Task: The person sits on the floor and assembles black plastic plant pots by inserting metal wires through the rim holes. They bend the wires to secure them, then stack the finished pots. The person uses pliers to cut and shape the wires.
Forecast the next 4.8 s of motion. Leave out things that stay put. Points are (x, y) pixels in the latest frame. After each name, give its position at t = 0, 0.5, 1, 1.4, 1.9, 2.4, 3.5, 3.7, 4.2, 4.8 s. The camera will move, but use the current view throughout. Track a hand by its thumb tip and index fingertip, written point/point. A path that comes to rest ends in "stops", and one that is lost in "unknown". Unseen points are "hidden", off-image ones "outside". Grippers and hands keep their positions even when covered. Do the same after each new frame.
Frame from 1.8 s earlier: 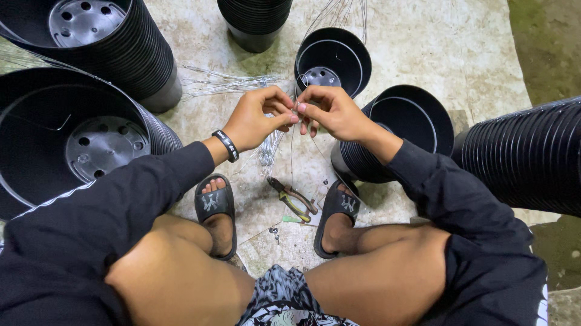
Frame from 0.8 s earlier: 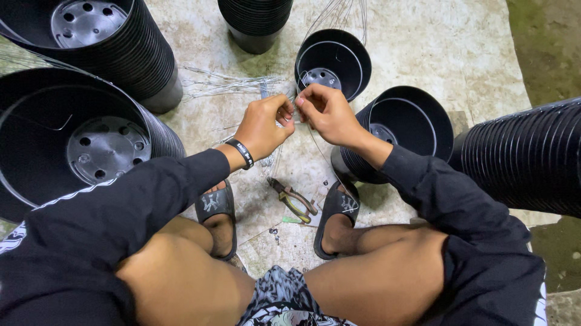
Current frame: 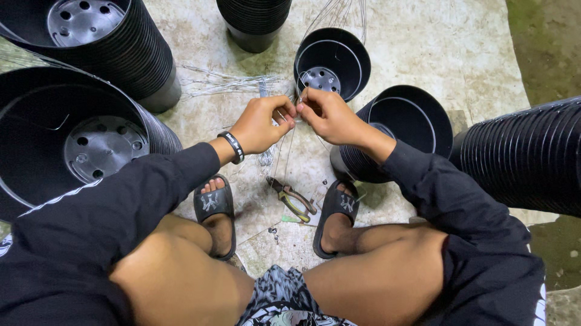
three-legged wire hanger with hook: (294, 125) (300, 125) (296, 122) (309, 101) (314, 89) (324, 81) (283, 104) (280, 103) (272, 102) (252, 114)
left hand: (291, 122)/(292, 114) (286, 125)/(289, 121) (287, 125)/(289, 121) (252, 86)/(257, 103) (232, 117)/(224, 140) (230, 116)/(212, 111) (282, 105)/(279, 96) (282, 104)/(280, 97) (272, 87)/(272, 77) (232, 60)/(231, 53)
right hand: (298, 108)/(302, 110) (300, 118)/(308, 118) (301, 112)/(308, 117) (337, 81)/(334, 89) (379, 60)/(374, 67) (370, 59)/(367, 71) (283, 97)/(284, 99) (283, 97)/(284, 101) (295, 107)/(289, 102) (323, 153)/(319, 151)

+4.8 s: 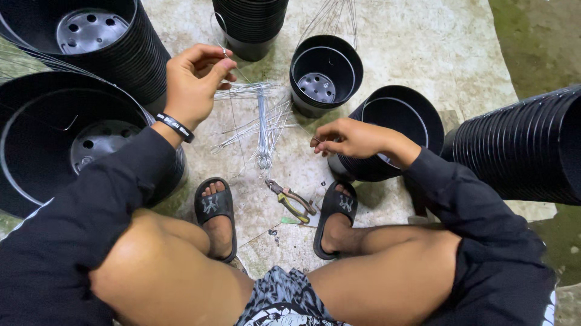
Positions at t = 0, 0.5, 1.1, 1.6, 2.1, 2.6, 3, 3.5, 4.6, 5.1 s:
three-legged wire hanger with hook: (250, 113) (263, 117) (259, 79) (314, 37) (409, 47) (443, 55) (460, 35) outside (428, 24) (308, 24)
black plastic plant pot: (395, 125) (395, 125) (395, 125) (395, 125) (395, 125) (392, 131) (409, 116) (344, 126) (289, 249) (289, 249)
left hand: (230, 62)/(229, 56) (240, 64)/(244, 66) (232, 35)/(228, 39) outside unknown
right hand: (319, 149)/(315, 148) (330, 168)/(327, 171) (317, 155)/(323, 155) (350, 132)/(351, 131) (399, 96)/(396, 100) (431, 76)/(428, 81) (445, 55)/(443, 61) (453, 31)/(447, 38) (400, 130)/(398, 132) (400, 138)/(398, 139)

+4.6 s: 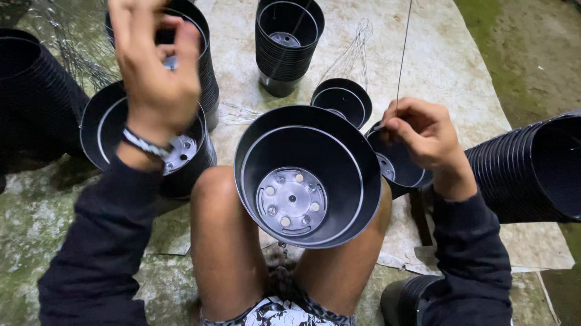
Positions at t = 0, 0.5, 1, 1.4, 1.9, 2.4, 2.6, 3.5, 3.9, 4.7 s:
three-legged wire hanger with hook: (404, 50) (327, 47) (347, 82) (362, 75) (365, 74) (360, 74) (354, 65) (345, 65) (316, 61) (320, 63)
black plastic plant pot: (306, 177) (306, 177) (316, 182) (325, 176) (333, 174) (328, 174) (328, 176) (299, 170) (293, 172) (293, 172)
left hand: (195, 32)/(188, 8) (229, 89)/(235, 86) (269, 117)/(272, 117) (285, 109)/(289, 112) (296, 109)/(299, 111) (293, 108)/(297, 110) (290, 107)/(293, 107) (264, 134)/(265, 131) (266, 130)/(267, 128) (271, 128)/(270, 126)
right hand: (389, 122)/(388, 124) (392, 135)/(391, 137) (404, 169)/(398, 169) (407, 174)/(401, 170) (411, 177)/(407, 174) (407, 173)/(400, 170) (397, 164)/(392, 165) (348, 127)/(351, 135) (328, 145)/(339, 135) (326, 135)/(340, 137)

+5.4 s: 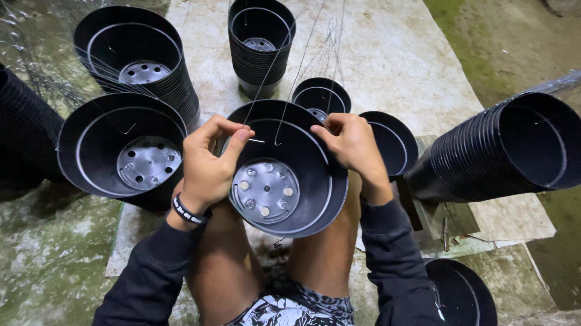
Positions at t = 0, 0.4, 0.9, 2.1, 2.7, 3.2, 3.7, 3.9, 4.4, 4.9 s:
three-legged wire hanger with hook: (301, 63) (288, 52) (263, 37) (296, 67) (274, 72) (266, 72) (259, 77) (265, 80) (255, 81) (260, 82)
black plastic plant pot: (281, 169) (285, 165) (287, 156) (303, 167) (300, 187) (296, 189) (288, 165) stops
left hand: (245, 132)/(245, 131) (232, 121)/(233, 121) (236, 122)/(236, 120) (275, 135)/(270, 133) (279, 175)/(278, 155) (285, 183)/(278, 169) (287, 175)/(279, 167) (288, 174)/(280, 163) (285, 179)/(275, 171) (285, 181)/(280, 177)
right hand: (313, 126)/(327, 128) (226, 231)/(229, 173) (316, 170)/(317, 150) (335, 182)/(338, 168) (340, 192)/(342, 180) (311, 199)/(317, 176) (294, 194)/(295, 177) (294, 189)/(294, 173) (290, 192)/(291, 179) (293, 193)/(294, 184)

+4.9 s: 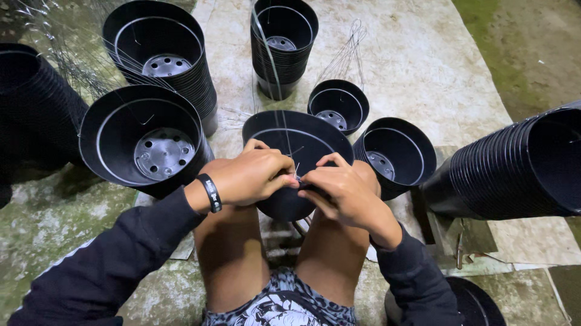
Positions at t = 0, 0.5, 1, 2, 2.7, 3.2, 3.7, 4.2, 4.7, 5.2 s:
three-legged wire hanger with hook: (275, 81) (255, 83) (285, 82) (282, 84) (288, 81) (276, 84) (273, 83) (269, 86) (278, 88) (274, 88)
right hand: (300, 196)/(302, 187) (291, 173)/(290, 159) (303, 162)/(304, 162) (295, 170)/(295, 167) (292, 157)/(292, 155) (283, 195)/(298, 182) (302, 186)/(301, 186) (295, 186)/(297, 187) (300, 197)/(300, 182) (295, 185)/(297, 178)

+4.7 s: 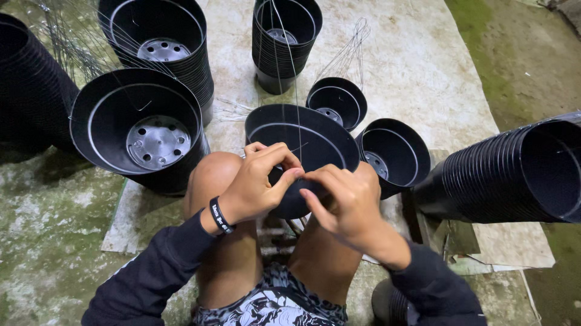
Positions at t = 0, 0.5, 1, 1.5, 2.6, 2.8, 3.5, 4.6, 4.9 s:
three-legged wire hanger with hook: (289, 81) (285, 81) (282, 80) (283, 77) (307, 64) (327, 65) (379, 87) (367, 90) (349, 88)
black plastic plant pot: (300, 158) (298, 157) (297, 157) (297, 158) (305, 191) (317, 202) (307, 149) (307, 155) (305, 154)
left hand: (298, 174)/(296, 173) (296, 173)/(293, 173) (296, 175)/(294, 174) (293, 173)/(291, 172) (243, 129)/(245, 110) (256, 149)/(256, 153) (315, 181)/(306, 172) (312, 180)/(309, 178) (312, 177)/(309, 179)
right hand: (305, 193)/(306, 179) (299, 182)/(302, 174) (296, 182)/(297, 175) (296, 181)/(296, 176) (371, 142)/(366, 149) (388, 149)/(381, 156) (343, 168)/(338, 159) (323, 163)/(326, 163) (317, 160)/(322, 162)

